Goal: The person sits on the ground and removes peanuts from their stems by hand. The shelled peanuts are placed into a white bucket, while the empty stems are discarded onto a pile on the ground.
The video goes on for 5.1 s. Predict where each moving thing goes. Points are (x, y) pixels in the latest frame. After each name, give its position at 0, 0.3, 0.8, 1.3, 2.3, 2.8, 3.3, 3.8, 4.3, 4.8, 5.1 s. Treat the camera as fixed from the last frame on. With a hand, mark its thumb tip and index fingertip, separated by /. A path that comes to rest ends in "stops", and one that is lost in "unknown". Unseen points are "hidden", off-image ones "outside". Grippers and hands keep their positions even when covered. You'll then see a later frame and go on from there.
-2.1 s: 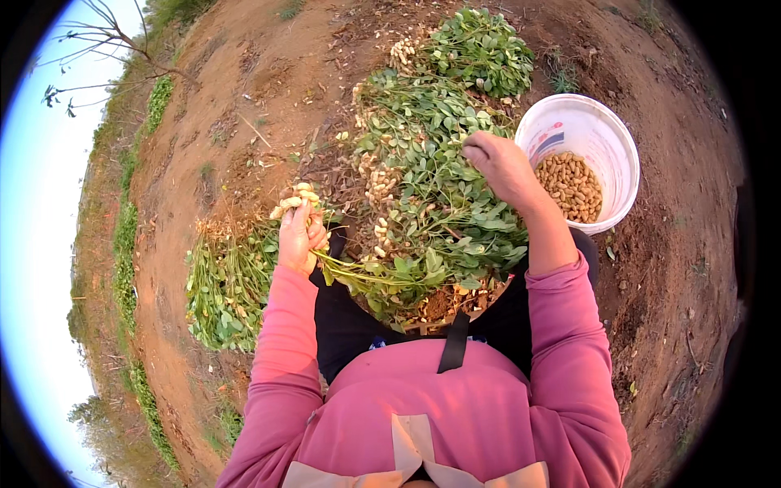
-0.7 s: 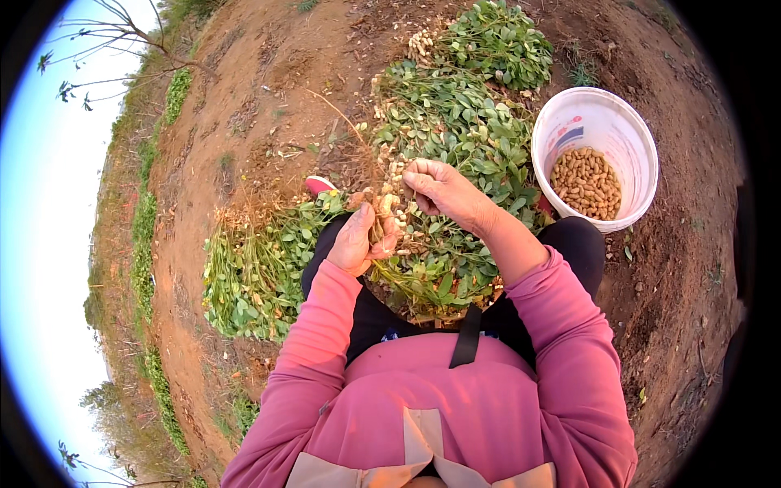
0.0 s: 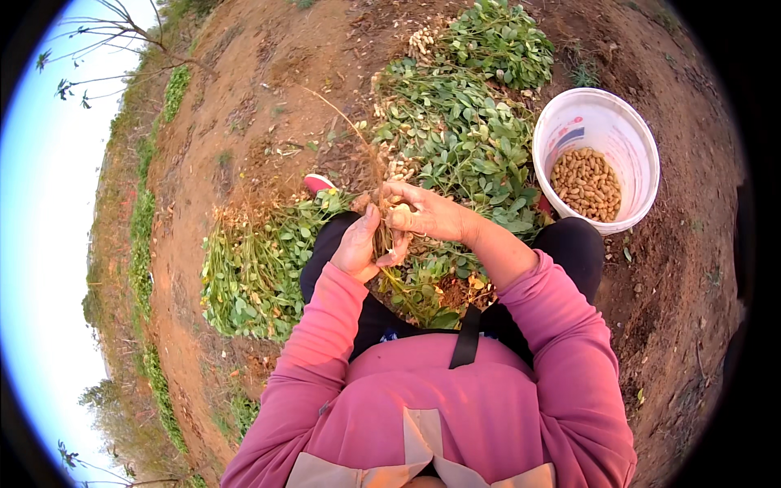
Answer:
peanut plant with yellow-green stems: (388, 254) (388, 256) (386, 259) (388, 255) (358, 257) (281, 273) (292, 274) (376, 249) (389, 256) (384, 283) (328, 269)
handful of peanut pods: (402, 212) (405, 208) (407, 197) (404, 198) (574, 119) hidden hidden hidden hidden hidden hidden
left hand: (365, 201)/(402, 219) (364, 206)/(395, 231) (368, 213)/(391, 247) (374, 197)/(397, 204) (287, 204)/(318, 218) (183, 256)/(210, 261) (198, 249)/(228, 258) (312, 191)/(345, 206) (367, 213)/(371, 212) (330, 216)/(332, 224) (250, 215)/(262, 231)
right hand: (387, 215)/(376, 214) (382, 223)/(384, 216) (389, 202)/(390, 211) (386, 208)/(406, 198) (557, 115)/(571, 112) (464, 184)/(463, 165) (430, 177)/(428, 172) (370, 234)/(364, 216) (383, 222)/(383, 210) (517, 128)/(529, 127) (523, 156)/(529, 139)

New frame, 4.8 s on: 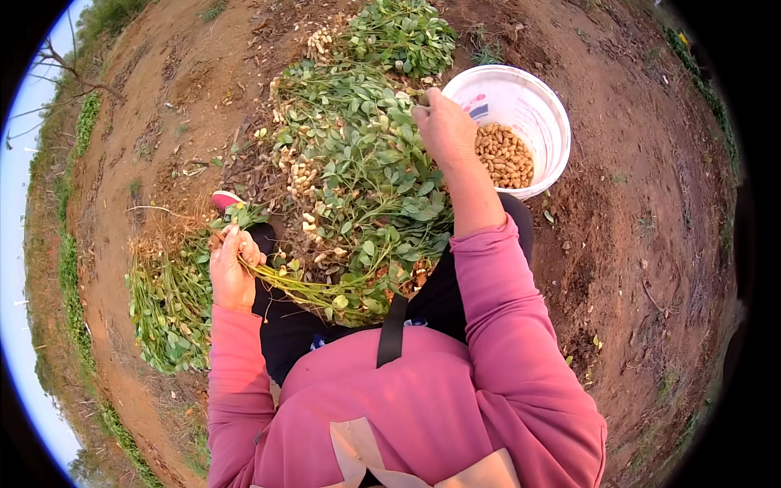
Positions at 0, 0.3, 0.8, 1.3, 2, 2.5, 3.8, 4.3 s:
peanut plant with yellow-green stems: (299, 287) (240, 282) (114, 326) hidden hidden hidden hidden hidden
leafy peanut plant with long root: hidden hidden hidden (358, 242) (358, 242) (319, 290) (275, 294) (262, 299)
left hand: (234, 227)/(238, 235) (157, 238)/(170, 254) (64, 240)/(57, 250) (285, 258)/(274, 243) (337, 274)/(330, 277) (284, 303)/(280, 295) (246, 270)/(258, 254) (235, 271)/(242, 255)
right hand: (415, 110)/(427, 108) (423, 137)/(430, 121) (395, 152)/(399, 139) (376, 171)/(376, 156) (365, 224)/(356, 199) (355, 289)/(323, 250) (305, 318)/(297, 292) (298, 280)/(284, 266)

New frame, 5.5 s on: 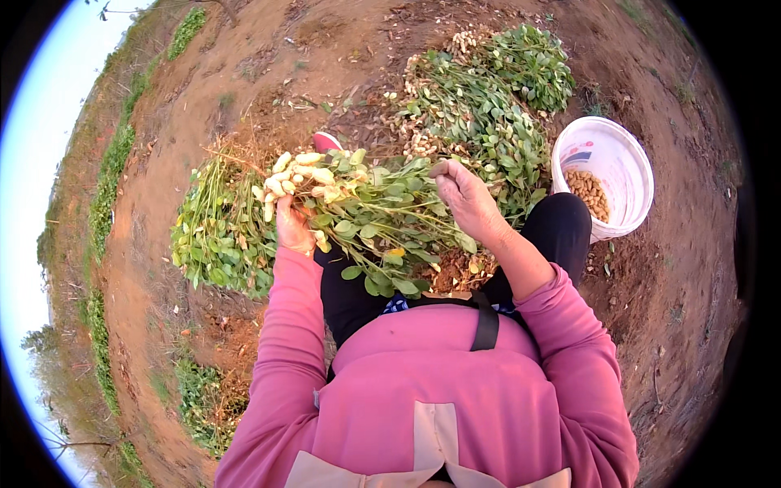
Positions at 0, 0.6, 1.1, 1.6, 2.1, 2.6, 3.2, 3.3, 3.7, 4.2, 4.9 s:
leafy peanut plant with long root: (348, 210) (355, 226) (347, 225) (374, 228) (376, 225) (360, 197) (381, 204) (380, 202) (383, 197) (381, 208) (380, 212)
left hand: (284, 188)/(303, 171) (295, 176)/(327, 156) (295, 169)/(319, 153) (362, 180)/(364, 157) (379, 177)/(370, 155) (342, 134)/(341, 126) (370, 139)/(366, 126) (373, 142)/(367, 127) (370, 143)/(363, 126) (369, 155)/(373, 135) (358, 156)/(358, 137)
right hand: (435, 185)/(430, 181) (380, 225)/(392, 221) (397, 196)/(399, 209) (374, 220)/(382, 182) (386, 203)/(395, 190) (419, 198)/(424, 218) (430, 192)/(436, 178) (403, 202)/(410, 186) (386, 245)/(368, 241) (391, 173)/(407, 164) (397, 186)/(405, 182)

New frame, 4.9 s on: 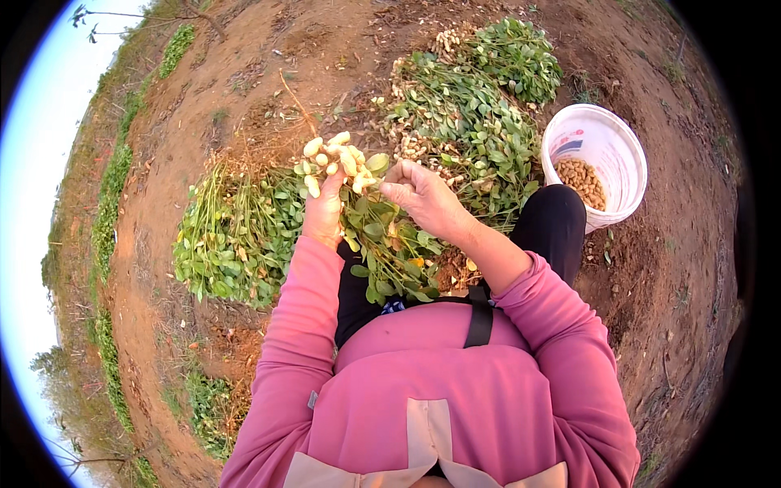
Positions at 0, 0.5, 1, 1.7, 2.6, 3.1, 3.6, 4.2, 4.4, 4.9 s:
leafy peanut plant with long root: (366, 217) (383, 229) (384, 232) (363, 222) (363, 215) (366, 207) (365, 174) (298, 213) (303, 251) (363, 261)
left hand: (341, 164)/(342, 146) (371, 169)/(373, 155) (371, 164)/(364, 148) (325, 165)/(337, 156) (351, 159)/(352, 147) (360, 152)/(357, 136) (376, 152)/(369, 137) (325, 194)/(330, 180) (316, 220)/(325, 215) (354, 209)/(395, 212)
right hand: (380, 191)/(389, 186) (374, 198)/(382, 178) (377, 193)/(392, 186) (561, 138)/(572, 119) (423, 174)/(410, 172) (374, 222)/(388, 232) (367, 181)/(385, 170) (548, 153)/(555, 134) (463, 178)/(462, 164) (379, 190)/(369, 201)

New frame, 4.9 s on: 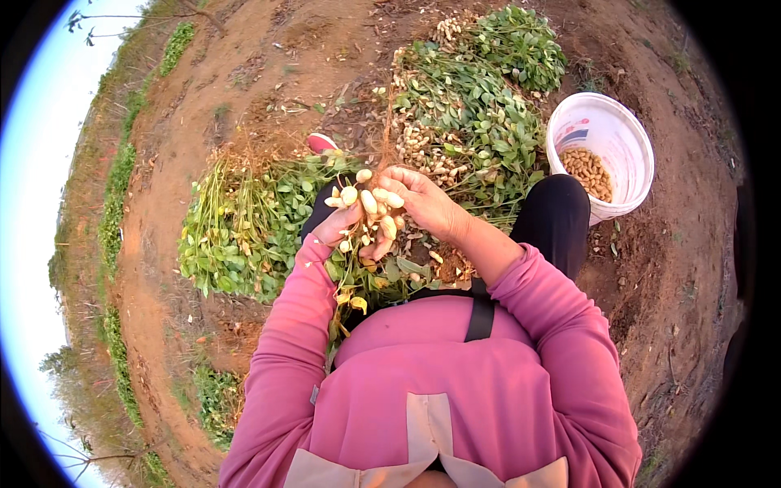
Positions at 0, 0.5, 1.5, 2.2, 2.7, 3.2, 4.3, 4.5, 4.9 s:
leafy peanut plant with long root: (364, 254) (375, 242) (385, 228) (393, 225) (389, 222) (402, 224) (409, 214) stops
left hand: (353, 202)/(396, 203) (374, 185)/(403, 203) (362, 166)/(401, 163) (374, 165)/(396, 189) (377, 161)/(391, 190) (403, 166)/(416, 183) (403, 156)/(422, 171) (404, 161)/(423, 181) (407, 161)/(424, 192)
right hand: (379, 182)/(370, 192) (397, 172)/(389, 179) (426, 145)/(423, 155) (403, 175)/(403, 194) (425, 146)/(418, 156) (498, 108)/(488, 118) (424, 171)/(420, 139) (419, 169)/(416, 150) (425, 153)/(415, 157)

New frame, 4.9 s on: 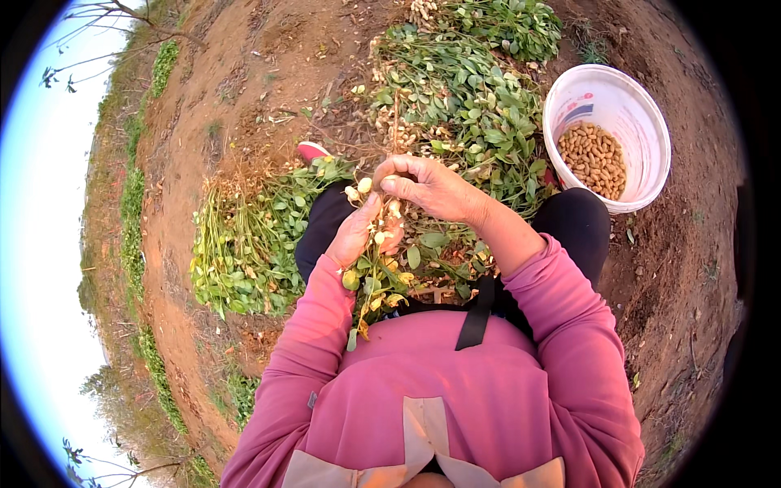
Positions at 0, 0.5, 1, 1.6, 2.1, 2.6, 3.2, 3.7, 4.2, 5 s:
leafy peanut plant with long root: (376, 254) (356, 255) (371, 257) (362, 265) (369, 267) (372, 268) (369, 225) (371, 226) (380, 207) (411, 213)
handful of peanut pods: (390, 183) (429, 164) (398, 193) (410, 203) (429, 179) (415, 177) (423, 164) (580, 99) hidden hidden
left hand: (370, 192)/(394, 222) (338, 188)/(362, 217) (353, 197)/(375, 234) (337, 203)/(365, 246) (341, 213)/(370, 255) (360, 213)/(387, 246) (386, 162)/(386, 155) (384, 160)/(385, 161) (398, 169)/(389, 156) (433, 164)/(441, 155)
right hand: (384, 186)/(377, 189) (417, 144)/(412, 161) (390, 175)/(391, 187) (377, 217)/(374, 208) (414, 156)/(400, 171) (393, 171)/(392, 187) (399, 163)/(404, 136) (557, 93)/(566, 87) (399, 172)/(409, 141) (428, 152)/(428, 153)

